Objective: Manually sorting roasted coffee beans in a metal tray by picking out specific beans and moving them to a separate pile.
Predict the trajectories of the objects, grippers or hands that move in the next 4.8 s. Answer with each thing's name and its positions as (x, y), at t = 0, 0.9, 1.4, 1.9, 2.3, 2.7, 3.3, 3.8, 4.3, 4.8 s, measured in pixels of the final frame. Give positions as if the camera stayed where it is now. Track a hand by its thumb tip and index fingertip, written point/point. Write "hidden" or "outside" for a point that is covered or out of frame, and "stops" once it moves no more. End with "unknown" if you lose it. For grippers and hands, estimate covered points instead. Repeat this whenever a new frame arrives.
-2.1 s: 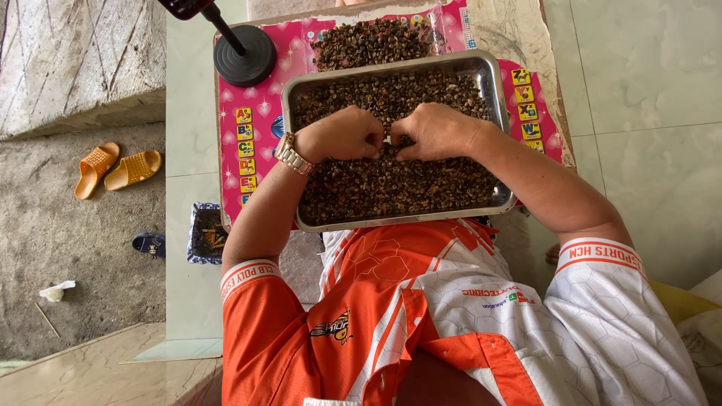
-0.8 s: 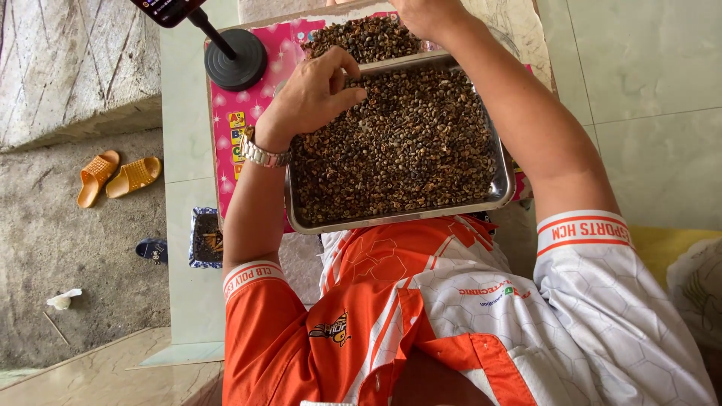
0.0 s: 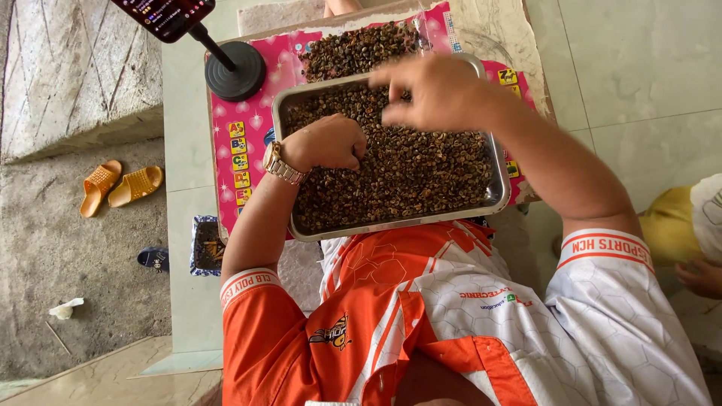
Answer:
left hand: (357, 168)/(358, 159) (329, 69)/(318, 35) (347, 170)/(352, 151) (341, 157)/(346, 158) (350, 167)/(355, 141) (346, 158)/(352, 158) (355, 174)/(356, 168) (342, 95)/(346, 98) (335, 110)/(337, 104) (351, 112)/(325, 85)
right hand: (390, 108)/(385, 92) (387, 168)/(386, 158) (392, 173)/(389, 167) (373, 70)/(380, 77) (377, 81)/(375, 65) (401, 115)/(395, 106) (401, 162)/(388, 139) (399, 155)/(398, 153) (407, 67)/(409, 71) (381, 113)/(375, 93)

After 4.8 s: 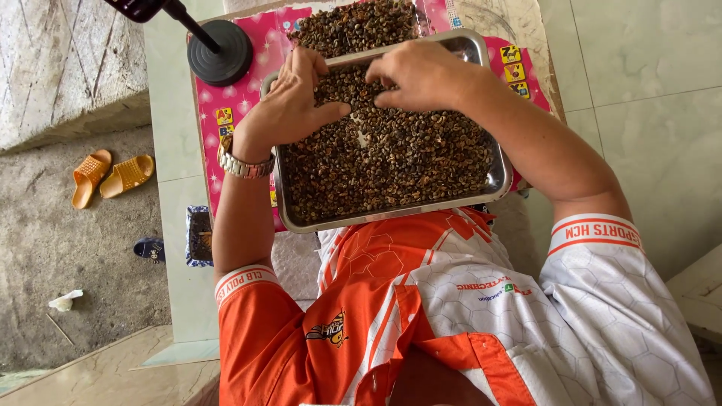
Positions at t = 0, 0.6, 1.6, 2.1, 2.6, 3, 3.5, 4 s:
left hand: (348, 97)/(320, 69) (353, 166)/(352, 150) (370, 140)/(374, 136) (361, 146)/(368, 137) (354, 138)/(366, 139) (368, 160)/(372, 151) (358, 136)/(367, 134) (356, 133)/(367, 131)
right hand: (380, 98)/(374, 76) (397, 147)/(396, 140) (406, 130)/(402, 125) (398, 143)/(382, 119) (398, 129)/(394, 126) (400, 153)/(391, 137) (393, 127)/(392, 124) (398, 122)/(396, 117)

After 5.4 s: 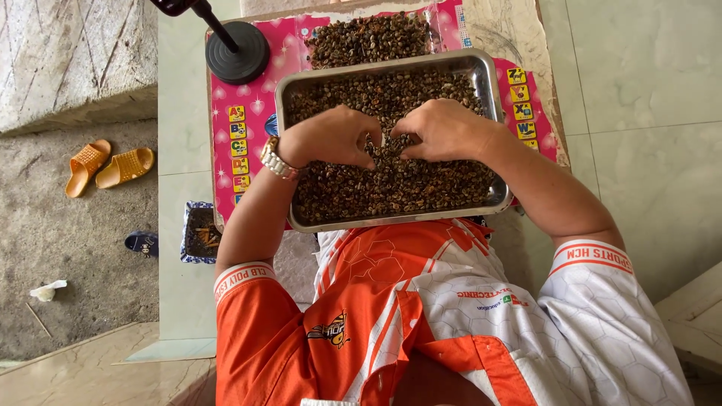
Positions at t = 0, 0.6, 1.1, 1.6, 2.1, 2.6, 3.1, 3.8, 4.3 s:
left hand: (373, 160)/(376, 143) (373, 157)/(375, 152) (377, 166)/(374, 159) (375, 128)/(383, 126) (376, 144)/(377, 131) (369, 137)/(370, 139) (374, 155)/(372, 150) (377, 140)/(380, 139) (381, 164)/(381, 150)
right hand: (405, 151)/(394, 133) (407, 163)/(399, 147) (402, 144)/(405, 144) (402, 143)/(403, 142) (403, 133)/(396, 112) (403, 153)/(399, 131) (402, 132)/(397, 130) (421, 106)/(416, 101) (408, 173)/(407, 160)

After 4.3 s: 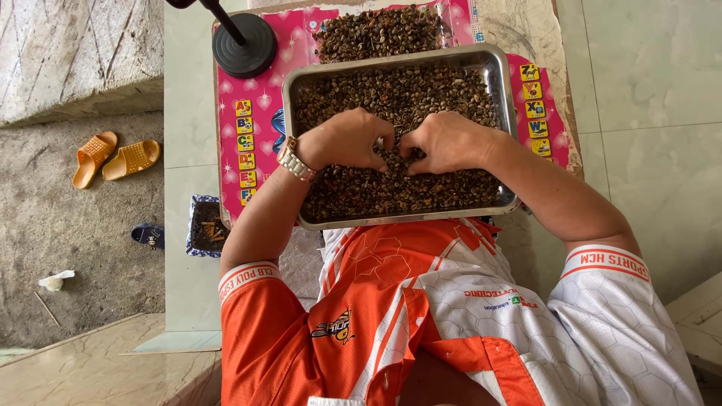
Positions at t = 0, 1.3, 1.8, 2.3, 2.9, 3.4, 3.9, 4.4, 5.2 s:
left hand: (385, 162)/(385, 148) (379, 158)/(381, 149) (379, 128)/(378, 130) (378, 157)/(377, 149) (381, 168)/(379, 158) (385, 131)/(386, 126) (387, 162)/(381, 157) (376, 107)/(375, 122) (379, 140)/(373, 139)
right hand: (411, 172)/(411, 159) (404, 152)/(406, 138) (406, 142)/(411, 138) (407, 164)/(405, 143) (411, 165)/(412, 152) (410, 102)/(422, 118) (404, 128)/(405, 113) (406, 147)/(413, 142) (414, 104)/(417, 109)

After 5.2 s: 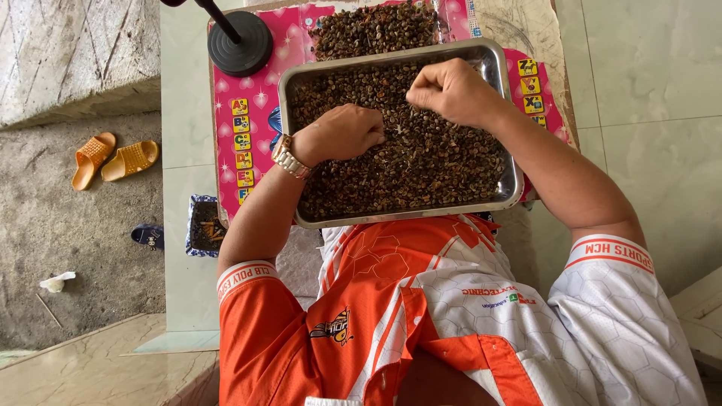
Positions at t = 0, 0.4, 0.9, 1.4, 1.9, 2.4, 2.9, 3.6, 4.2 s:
left hand: (377, 137)/(371, 137) (378, 153)/(374, 156) (361, 42)/(349, 56) (335, 114)/(333, 61) (336, 202)/(332, 144) (372, 127)/(383, 101) (378, 220)/(372, 218) (350, 131)/(335, 81) (367, 112)/(390, 95)
right hand: (411, 100)/(414, 105) (416, 178)/(414, 160) (401, 13)/(408, 36) (431, 113)/(414, 60) (449, 186)/(428, 129) (405, 115)/(386, 82) (411, 212)/(404, 207) (438, 141)/(430, 70) (416, 114)/(390, 83)

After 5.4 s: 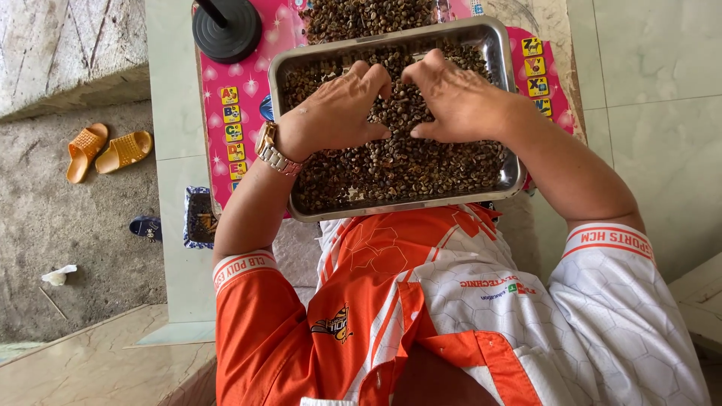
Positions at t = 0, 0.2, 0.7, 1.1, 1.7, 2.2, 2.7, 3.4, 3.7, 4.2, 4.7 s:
left hand: (380, 134)/(380, 93) (388, 141)/(378, 112) (366, 129)/(379, 114) (384, 116)/(391, 112) (364, 103)/(374, 109) (380, 134)/(375, 125) (373, 115)/(367, 117) (379, 121)/(373, 123) (368, 89)/(365, 97) (375, 128)/(373, 122) (355, 106)/(367, 104)
right hand: (421, 131)/(410, 81) (432, 123)/(427, 95) (410, 130)/(403, 107) (402, 113)/(397, 112) (409, 109)/(402, 106) (404, 125)/(406, 118) (425, 89)/(427, 90) (408, 130)/(400, 115) (410, 124)/(410, 119) (425, 57)/(435, 84) (409, 137)/(401, 126)

